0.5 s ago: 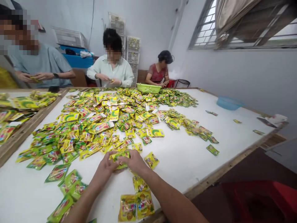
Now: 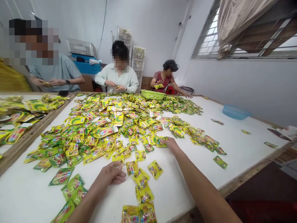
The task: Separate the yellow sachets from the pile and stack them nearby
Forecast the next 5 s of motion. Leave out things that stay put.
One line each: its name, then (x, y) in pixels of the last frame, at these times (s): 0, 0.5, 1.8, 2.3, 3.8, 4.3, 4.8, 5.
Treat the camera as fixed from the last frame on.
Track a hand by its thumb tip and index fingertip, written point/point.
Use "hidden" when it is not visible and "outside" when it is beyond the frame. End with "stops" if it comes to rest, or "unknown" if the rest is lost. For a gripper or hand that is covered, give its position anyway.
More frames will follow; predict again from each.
flat yellow printed carton: (158, 141) (139, 140) (109, 171) (108, 173) (96, 185) (84, 183) outside outside
left hand: (124, 163)/(122, 165) (121, 161)/(120, 164) (113, 161)/(112, 158) (114, 165)/(114, 161) (115, 167)/(115, 163) (89, 163)/(87, 162) (60, 166)/(57, 165) (96, 156)/(95, 156)
right hand: (159, 138)/(161, 139) (144, 142)/(145, 140) (126, 156)/(127, 153) (122, 154)/(125, 154) (115, 168)/(116, 177) (116, 161)/(115, 158) (130, 153)/(125, 150) (132, 149)/(130, 146)

